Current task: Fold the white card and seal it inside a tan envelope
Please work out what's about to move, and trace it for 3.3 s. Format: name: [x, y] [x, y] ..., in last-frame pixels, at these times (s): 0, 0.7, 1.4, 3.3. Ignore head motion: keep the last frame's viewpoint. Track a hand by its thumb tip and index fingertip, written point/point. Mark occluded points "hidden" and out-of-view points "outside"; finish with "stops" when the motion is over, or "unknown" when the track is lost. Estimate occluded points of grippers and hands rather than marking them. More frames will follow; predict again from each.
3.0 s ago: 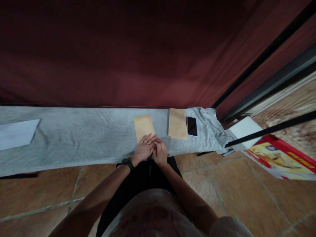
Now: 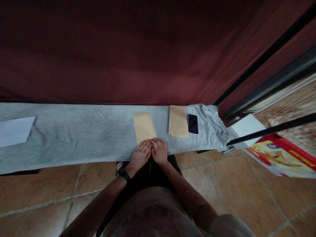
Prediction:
tan envelope: [145, 128] [145, 128] [144, 128] [178, 121]
left hand: [149, 151]/[154, 144] [149, 151]/[153, 144] [143, 147]/[145, 140] [170, 136]/[175, 131]
right hand: [154, 148]/[150, 141] [153, 148]/[149, 140] [157, 143]/[156, 138] [201, 123]/[200, 123]

